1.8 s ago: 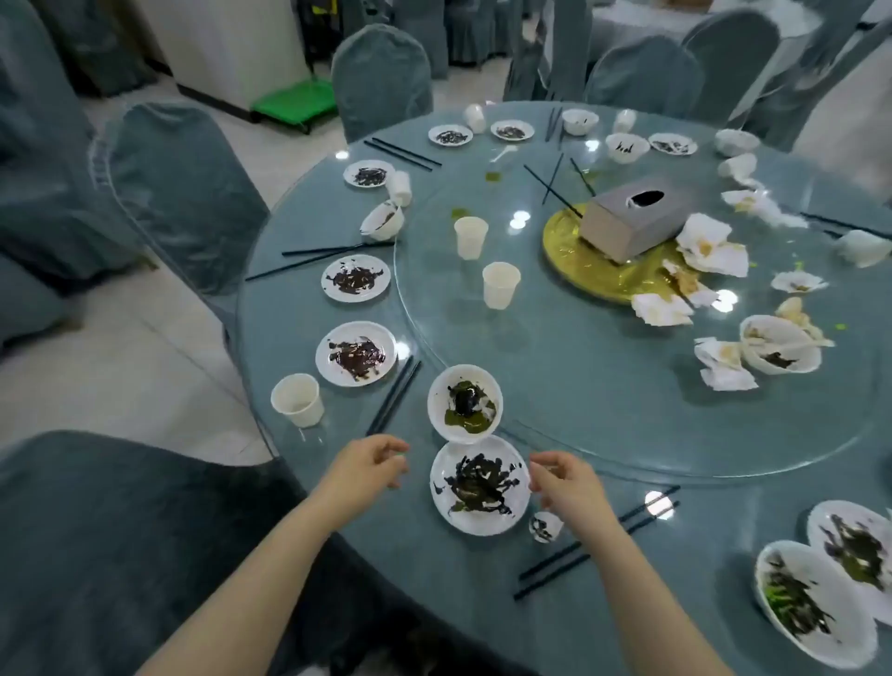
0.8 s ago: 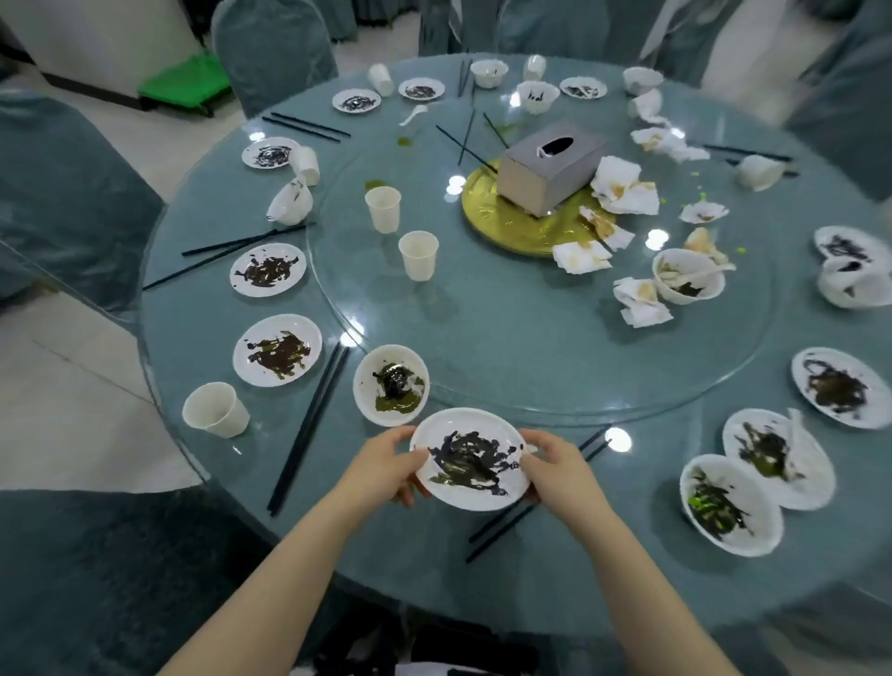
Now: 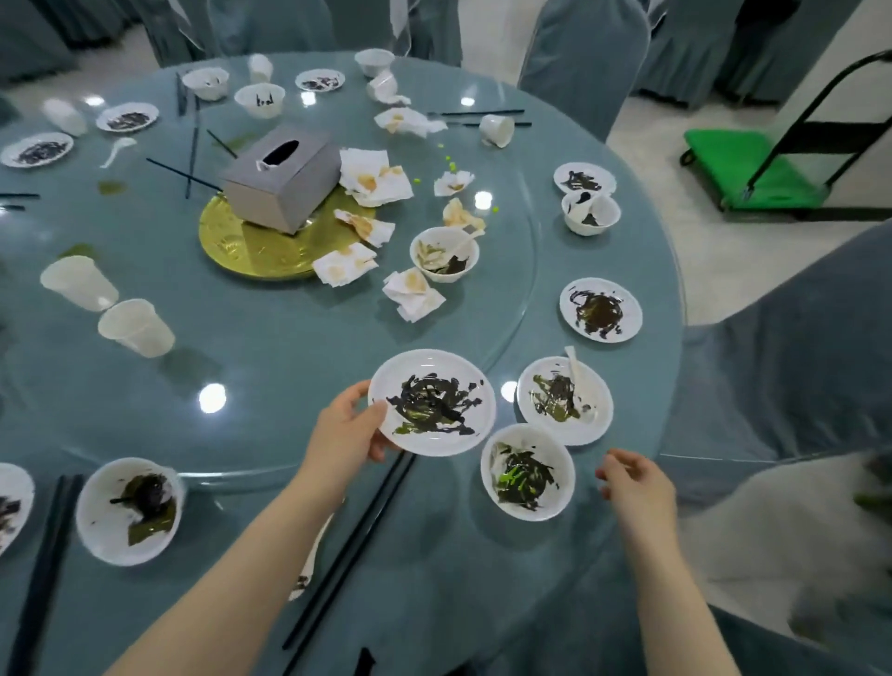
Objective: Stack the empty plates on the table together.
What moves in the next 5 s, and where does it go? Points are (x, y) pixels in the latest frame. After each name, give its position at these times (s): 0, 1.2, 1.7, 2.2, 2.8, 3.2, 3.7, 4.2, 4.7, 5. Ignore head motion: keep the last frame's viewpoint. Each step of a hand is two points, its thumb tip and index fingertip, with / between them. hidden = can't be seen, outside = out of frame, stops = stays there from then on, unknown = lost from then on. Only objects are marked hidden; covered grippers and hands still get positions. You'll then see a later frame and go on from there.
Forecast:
white plate with dark sauce streaks: (432, 401) (400, 389) hidden hidden hidden hidden hidden hidden hidden hidden
white plate with green and brown sauce: (564, 400) (454, 385) (408, 377) (410, 354) (362, 377) (299, 415) (238, 492) outside hidden hidden
white plate with large brown sauce patch: (601, 309) (601, 309) (601, 309) (600, 311) (552, 314) (510, 318) (355, 395) outside outside hidden
left hand: (380, 406)/(389, 385) (365, 388)/(378, 368) (371, 375)/(372, 354) (376, 350)/(379, 330) (323, 382)/(323, 358) (250, 431)/(246, 407) (164, 538)/(166, 509) outside outside unknown
right hand: (609, 457)/(606, 454) (510, 393)/(490, 363) (457, 374)/(458, 340) (597, 329)/(581, 352) (550, 332)/(543, 342) (514, 344)/(517, 370) (392, 432)/(410, 466) outside outside outside

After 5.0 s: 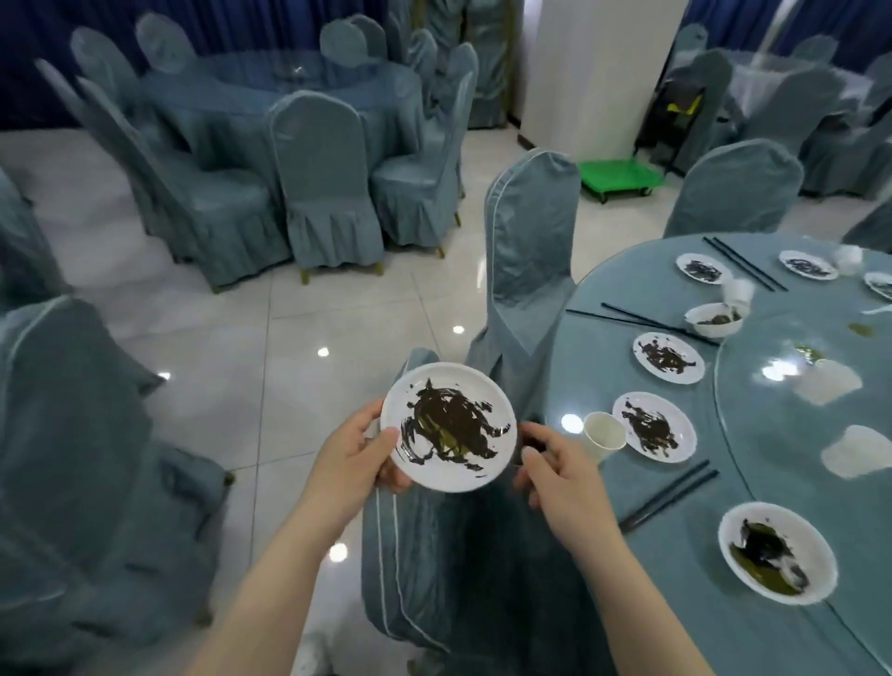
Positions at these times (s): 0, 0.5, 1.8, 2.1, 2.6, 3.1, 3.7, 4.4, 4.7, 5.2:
white plate with large brown sauce patch: (447, 426) (254, 275) (451, 157) (505, 157) (598, 178) (630, 205) (606, 190) (535, 148) (482, 117) hidden
white plate with brown sauce and green spots: (654, 426) (654, 426) (654, 426) (654, 426) (653, 429) (655, 365) (665, 365) (569, 189) (504, 153) (477, 128)
left hand: (392, 431)/(405, 405) (237, 305)/(248, 289) (435, 174)/(446, 169) (492, 174)/(501, 167) (580, 187)/(593, 186) (614, 208)/(628, 211) (586, 198)/(598, 197) (527, 164)/(539, 159) (485, 137)/(495, 133) (461, 127)/(466, 117)
right hand: (524, 447)/(515, 420) (444, 367)/(434, 353) (529, 330)/(526, 332) (555, 354)/(551, 358) (622, 407)/(614, 406) (624, 365)/(615, 361) (640, 365)/(628, 361) (561, 195)/(553, 194) (509, 154)/(504, 160) (484, 132)/(493, 132)

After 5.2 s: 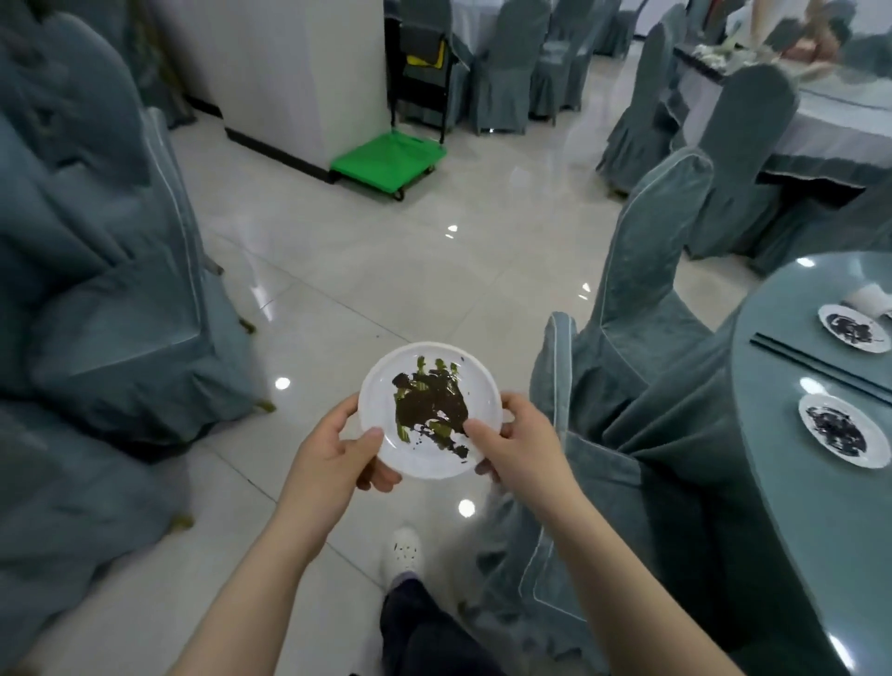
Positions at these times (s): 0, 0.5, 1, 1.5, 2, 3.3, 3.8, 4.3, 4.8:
white plate with brown sauce and green spots: (431, 410) (402, 218) (458, 168) (594, 153) (729, 186) (857, 195) (839, 199) (850, 203) (839, 195)
white plate with black sauce swirl: (843, 429) (843, 429) (843, 429) (843, 429) (834, 426) (847, 366) (831, 349) outside outside
white plate with dark sauce smears: (853, 328) (853, 328) (853, 328) (853, 328) (853, 328) (853, 328) (853, 328) outside outside
left hand: (378, 426)/(378, 393) (363, 246)/(368, 226) (427, 190)/(435, 185) (564, 164)/(577, 161) (692, 187)/(706, 186) (815, 197)/(832, 197) (796, 199)/(806, 199) (808, 202)/(817, 202) (794, 194)/(799, 195)
right hand: (465, 420)/(479, 401) (457, 242)/(449, 241) (559, 230)/(553, 225) (676, 297)/(672, 291) (824, 403)/(808, 431) (865, 366)/(869, 369) (858, 346)/(857, 354) outside outside

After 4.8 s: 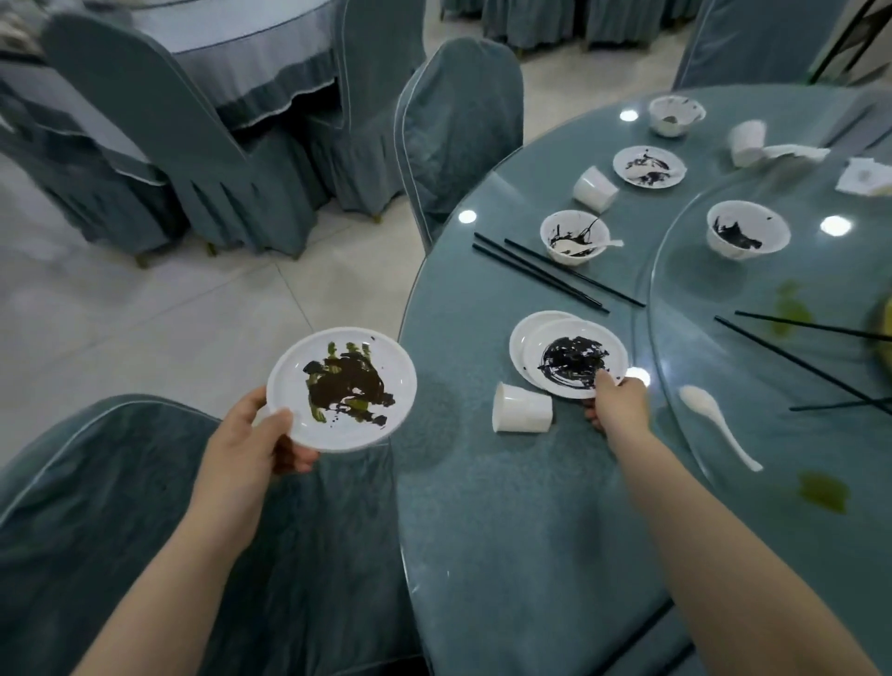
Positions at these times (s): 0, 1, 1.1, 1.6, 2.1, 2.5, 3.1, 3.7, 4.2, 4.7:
white plate with brown sauce and green spots: (341, 389) (285, 379) (228, 387) hidden hidden hidden hidden hidden hidden hidden
white plate with black sauce swirl: (574, 358) (405, 335) (330, 355) outside outside outside outside (134, 61) outside outside
white plate with dark sauce smears: (541, 348) (359, 348) (284, 368) hidden hidden hidden hidden hidden hidden hidden
white plate with olive sauce streaks: (555, 360) (379, 354) (312, 371) hidden hidden hidden hidden hidden hidden hidden
left hand: (282, 413)/(291, 386) (222, 405)/(229, 372) (171, 414)/(178, 378) outside outside outside outside (104, 69)/(122, 57) (268, 7)/outside outside
right hand: (602, 371)/(603, 380) (453, 361)/(449, 351) (384, 374)/(379, 363) outside outside outside outside (199, 112)/(190, 101) (372, 77)/(371, 69) (449, 26)/(449, 20)

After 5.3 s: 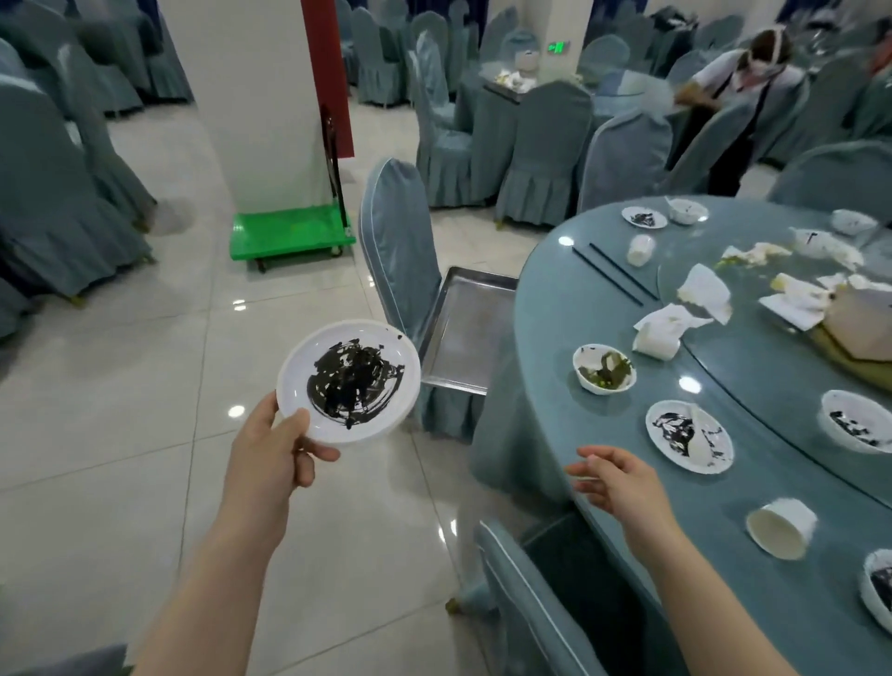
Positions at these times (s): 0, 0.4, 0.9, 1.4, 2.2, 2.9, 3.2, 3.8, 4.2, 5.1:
white plate with black sauce swirl: (348, 381) (401, 299) (474, 253) (580, 228) (618, 250) (626, 260) (630, 262) (623, 256) hidden hidden
white plate with brown sauce splatter: (689, 436) (689, 436) (689, 436) (689, 436) (689, 436) (673, 446) (690, 410) (645, 269) (635, 254) (584, 282)
white soup spoon with green stains: (698, 438) (698, 438) (698, 438) (694, 416) (670, 347) (643, 323) stops
left hand: (300, 416)/(317, 392) (365, 313)/(379, 300) (443, 255)/(458, 247) (552, 227)/(565, 220) (593, 240)/(605, 241) (603, 247)/(616, 249) (606, 249)/(619, 250) (612, 248)/(629, 243) (610, 230)/(618, 238) (562, 268)/(570, 265)
right hand: (588, 458)/(577, 453) (573, 390)/(565, 384) (611, 408)/(607, 397) (682, 421)/(703, 427) (669, 365)/(670, 365) (659, 455)/(678, 468) (676, 423)/(695, 429) (668, 278)/(666, 270) (647, 262)/(653, 260) (660, 334)/(658, 330)

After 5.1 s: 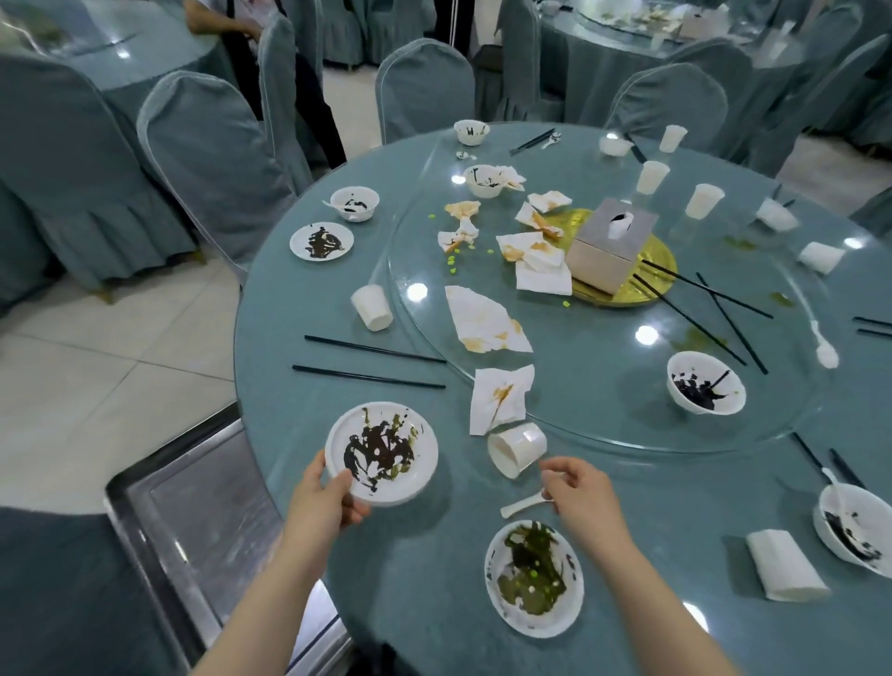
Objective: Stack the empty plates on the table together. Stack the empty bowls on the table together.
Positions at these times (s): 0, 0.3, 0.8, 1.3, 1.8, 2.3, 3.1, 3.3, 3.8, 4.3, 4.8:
white bowl with green sauce and peas: (534, 578) (534, 578) (529, 573) (493, 558) (588, 565) (685, 507) (679, 484) (700, 493) (682, 525) (585, 521) (430, 519)
white bowl with black sauce: (856, 528) (856, 528) (856, 528) (856, 528) (856, 528) (856, 528) (826, 495) (776, 485) (708, 490) (593, 489) (435, 482)
white soup spoon with black specks: (847, 513) (847, 513) (847, 513) (847, 513) (847, 513) (847, 513) (801, 483) (752, 476) (687, 481) (576, 491) (420, 486)
left hand: (343, 476)/(342, 448) (343, 491)/(344, 468) (353, 512)/(336, 496) (444, 532)/(456, 524) (552, 547)/(570, 527) (650, 493)/(663, 479) (655, 471)/(663, 454) (676, 480)/(692, 464) (653, 482)/(671, 480) (565, 494)/(575, 461) (389, 492)/(417, 462)
right hand: (547, 474)/(538, 467) (590, 521)/(585, 513) (565, 577)/(558, 575) (534, 572)/(526, 557) (649, 599)/(630, 589) (863, 598)/(866, 598) (863, 540)/(885, 513) (816, 527)/(840, 493) (737, 512)/(742, 480) (611, 521)/(617, 482) (455, 493)/(457, 459)

